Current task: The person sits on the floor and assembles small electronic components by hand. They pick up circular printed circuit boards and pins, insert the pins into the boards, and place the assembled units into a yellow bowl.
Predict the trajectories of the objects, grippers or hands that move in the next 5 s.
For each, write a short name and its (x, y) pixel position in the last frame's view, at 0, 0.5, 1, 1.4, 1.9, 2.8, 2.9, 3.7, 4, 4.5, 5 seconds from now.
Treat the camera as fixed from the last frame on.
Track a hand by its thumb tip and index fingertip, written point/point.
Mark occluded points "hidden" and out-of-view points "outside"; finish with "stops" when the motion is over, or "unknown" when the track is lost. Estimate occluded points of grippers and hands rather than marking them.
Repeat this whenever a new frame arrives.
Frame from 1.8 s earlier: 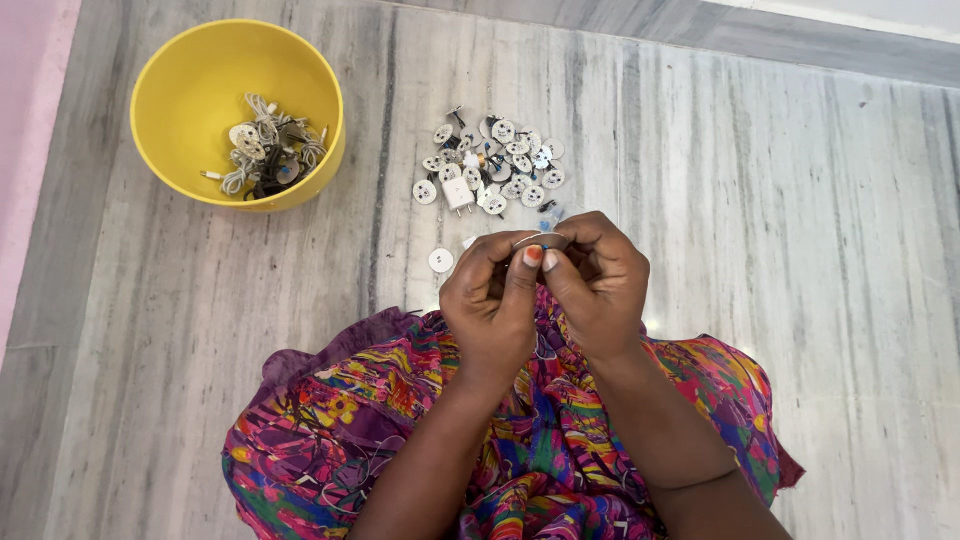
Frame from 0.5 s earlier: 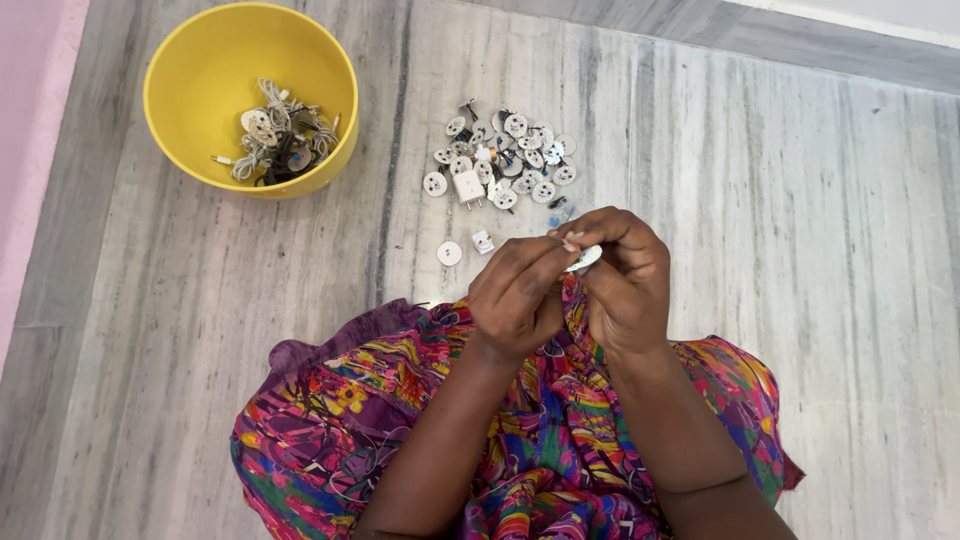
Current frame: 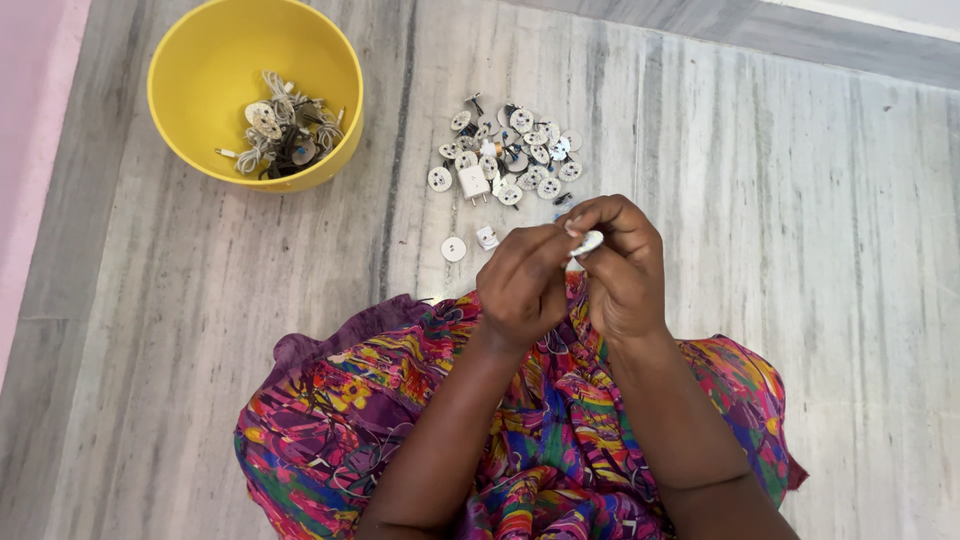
round white circuit board with blue component: (586, 243) (547, 226) (537, 238) (537, 251) (563, 268) (589, 294) (575, 285) (584, 287) (569, 297) (544, 298) (445, 191)
left hand: (556, 241)/(569, 230) (552, 236)/(550, 216) (528, 235)/(544, 221) (528, 242)/(538, 223) (552, 262)/(561, 238) (582, 291)/(589, 266) (574, 284)/(576, 261) (559, 295)/(570, 265) (553, 291)/(558, 276) (543, 291)/(549, 287) (438, 191)/(447, 192)
right hand: (585, 251)/(584, 225) (576, 235)/(574, 229) (597, 244)/(584, 229) (563, 262)/(560, 238) (583, 273)/(579, 270) (625, 302)/(600, 293) (630, 288)/(610, 258) (608, 287)/(602, 271) (598, 313)/(593, 294) (565, 321)/(568, 314) (525, 187)/(530, 178)

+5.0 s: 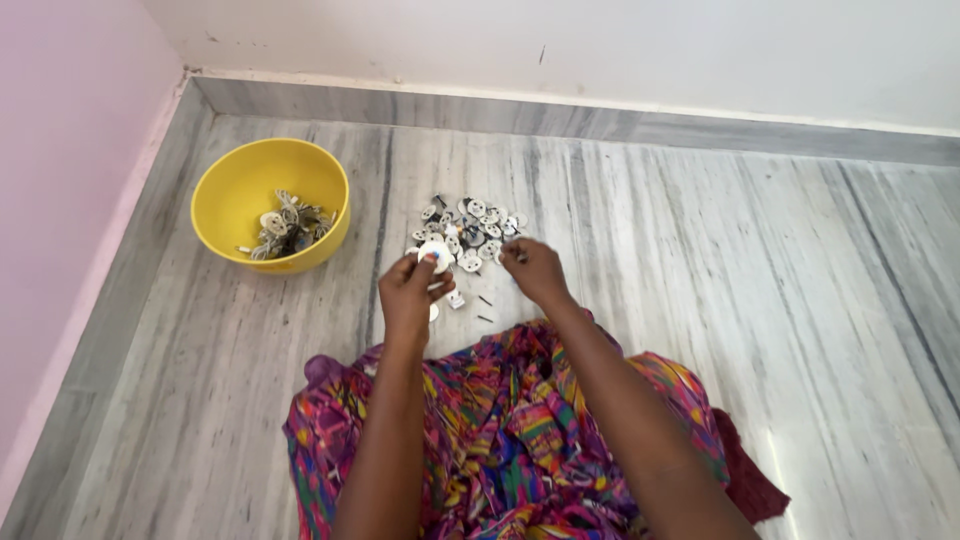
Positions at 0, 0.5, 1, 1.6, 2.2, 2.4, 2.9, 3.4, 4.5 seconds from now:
round white circuit board with blue component: (434, 256) (437, 264) (443, 264) (449, 265) (449, 277) (450, 278) (451, 278) (452, 276) (461, 289)
small black pin: (485, 300) (485, 300) (476, 282) (464, 258) (459, 279) (461, 267) (463, 271) (462, 266) (472, 283)
left hand: (428, 256)/(436, 258) (433, 264)/(441, 264) (436, 264)/(445, 262) (445, 266)/(450, 261) (438, 272)/(450, 278) (439, 273)/(451, 280) (440, 273)/(452, 282) (450, 276)/(454, 281) (460, 281)/(462, 295)
right hand: (499, 255)/(503, 250) (488, 309)/(499, 308) (492, 268)/(495, 269) (467, 258)/(468, 252) (464, 275)/(467, 272) (465, 265)/(468, 262) (466, 270)/(470, 266) (467, 265)/(469, 262) (474, 278)/(479, 280)

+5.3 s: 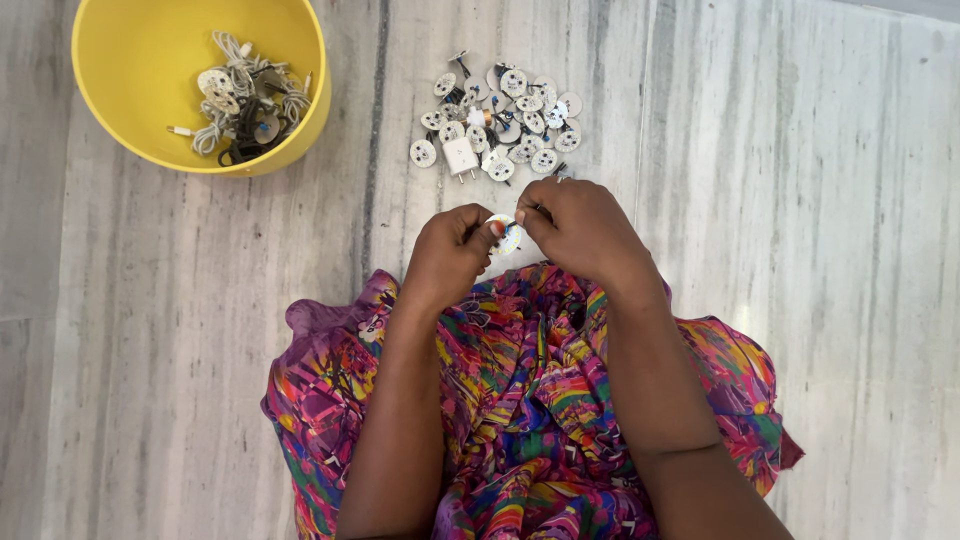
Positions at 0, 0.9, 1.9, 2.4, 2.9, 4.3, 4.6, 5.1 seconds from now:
round white circuit board with blue component: (502, 231) (498, 230) (480, 210) (478, 204) (466, 189) (458, 194) (459, 194) (466, 194)
small black pin: (513, 224) hidden (490, 210) (490, 197) (479, 196) (484, 211) (483, 210) (484, 202)
left hand: (503, 223)/(499, 237) (496, 218)/(496, 237) (476, 201)/(480, 211) (465, 193)/(476, 201) (463, 188)/(465, 182) (459, 193)/(464, 190) (455, 195)/(461, 189) (457, 205)/(465, 197)
right hand: (522, 214)/(525, 214) (510, 225)/(528, 226) (496, 213)/(513, 217) (497, 200)/(505, 196) (483, 199)/(488, 190) (498, 219)/(501, 209) (494, 217)/(497, 208) (491, 210)/(497, 205)

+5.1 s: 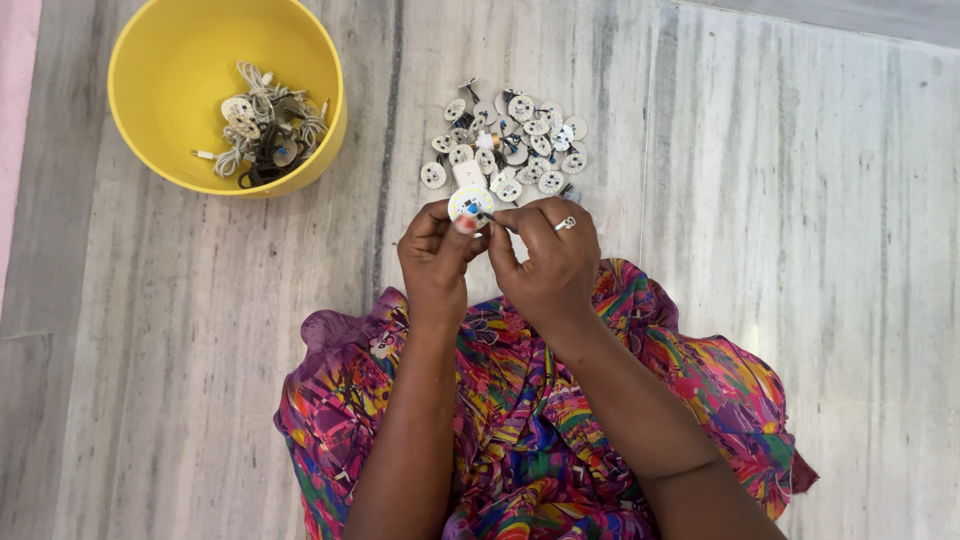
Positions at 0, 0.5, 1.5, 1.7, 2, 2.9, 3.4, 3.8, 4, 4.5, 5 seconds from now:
round white circuit board with blue component: (471, 207) (471, 213) (490, 213) (490, 212) (491, 211) (478, 216) (487, 219) (490, 218) (491, 220) (482, 208) (482, 212)
small black pin: (489, 216) (484, 223) (507, 214) (507, 211) (509, 207) (506, 205) (498, 205) (497, 204) (499, 205) (499, 221) (500, 215)
left hand: (463, 218)/(470, 209) (462, 215)/(468, 205) (479, 216)/(483, 205) (479, 217)/(485, 206) (481, 217)/(486, 207) (463, 210)/(468, 194) (487, 221)/(478, 193) stops
right hand: (496, 223)/(502, 219) (495, 226)/(498, 225) (519, 217)/(520, 213) (517, 216)/(520, 209) (519, 211)/(522, 199) (514, 208)/(516, 197) (506, 210)/(510, 203) (509, 210)/(512, 204) (508, 206)/(512, 201) (509, 227)/(511, 219) (511, 219)/(514, 210)

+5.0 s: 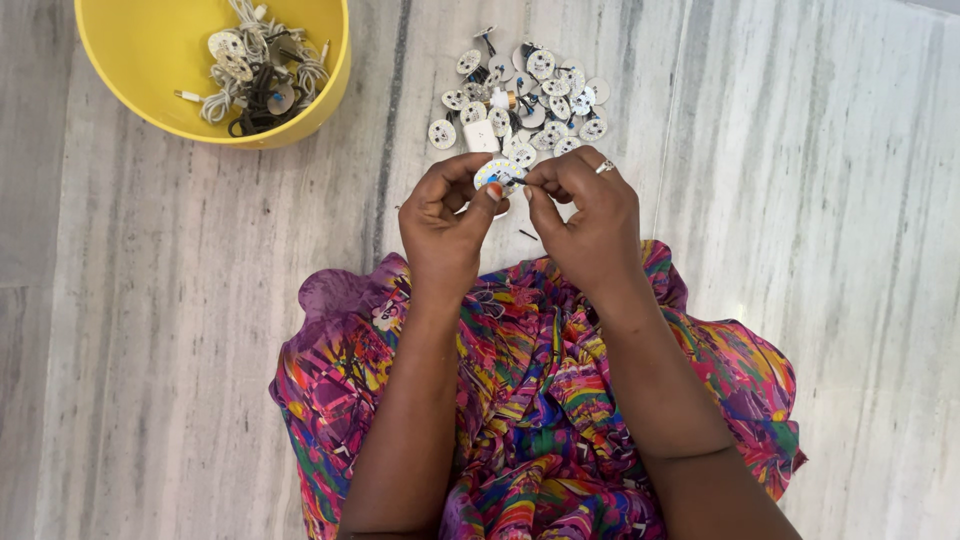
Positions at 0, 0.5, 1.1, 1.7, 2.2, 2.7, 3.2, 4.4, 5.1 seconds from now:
round white circuit board with blue component: (497, 177) (501, 179) (502, 180) (495, 173) (493, 171) (494, 179) (502, 210) (520, 230) (522, 232)
small black pin: (519, 181) (521, 183) (520, 187) (516, 183) (515, 180) (517, 183) (521, 202) (536, 220) (536, 220)
left hand: (496, 184)/(487, 157) (501, 187)/(493, 159) (501, 191)/(494, 163) (494, 183)/(481, 159) (493, 181)/(482, 158) (499, 186)/(490, 160) (506, 205)/(513, 186) (524, 223)/(532, 212) (528, 224)/(533, 219)
right hand: (530, 188)/(535, 178) (533, 182)/(537, 177) (534, 186)/(537, 185) (530, 191)/(536, 189) (531, 191)/(529, 176) (532, 188)/(530, 181) (534, 206)/(536, 198) (549, 219)/(545, 213) (534, 220)/(542, 219)

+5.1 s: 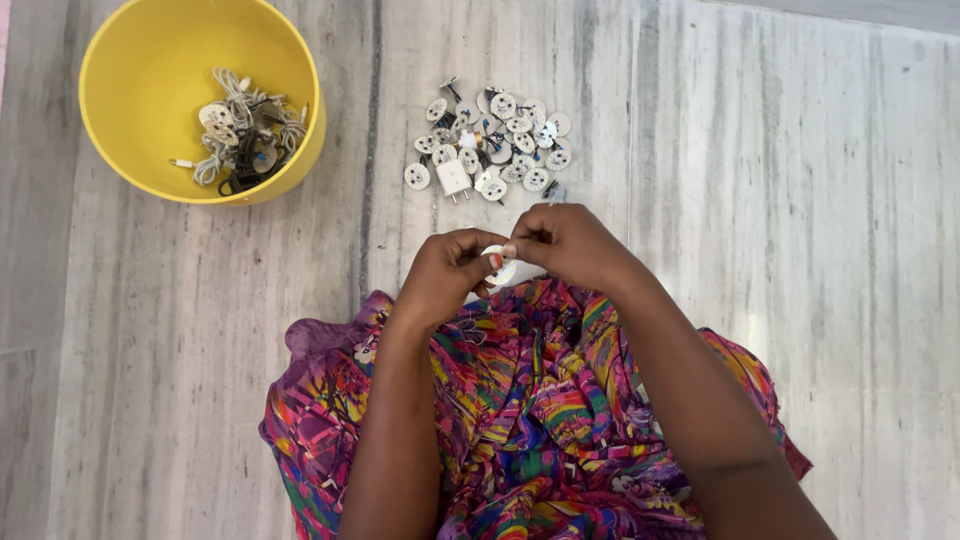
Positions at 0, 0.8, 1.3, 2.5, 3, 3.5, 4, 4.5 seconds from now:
round white circuit board with blue component: (499, 264) (499, 261) (502, 260) (478, 231) (480, 229) (494, 241) (502, 244) (492, 238)
small black pin: (509, 251) (509, 251) (514, 245) (489, 234) (491, 234) (503, 227) (509, 229) (511, 227)
left hand: (504, 256)/(509, 252) (501, 253)/(507, 241) (502, 254)/(511, 240) (479, 228)/(479, 208) (478, 226)/(478, 206) (494, 236)/(500, 220) (501, 240)/(506, 223) (490, 230)/(493, 215)
right hand: (509, 252)/(518, 250) (517, 245)/(528, 240) (519, 226)/(526, 242) (504, 245)/(495, 229) (503, 241)/(502, 233) (515, 223)/(516, 219) (514, 217)/(521, 217) (516, 226)/(529, 224)

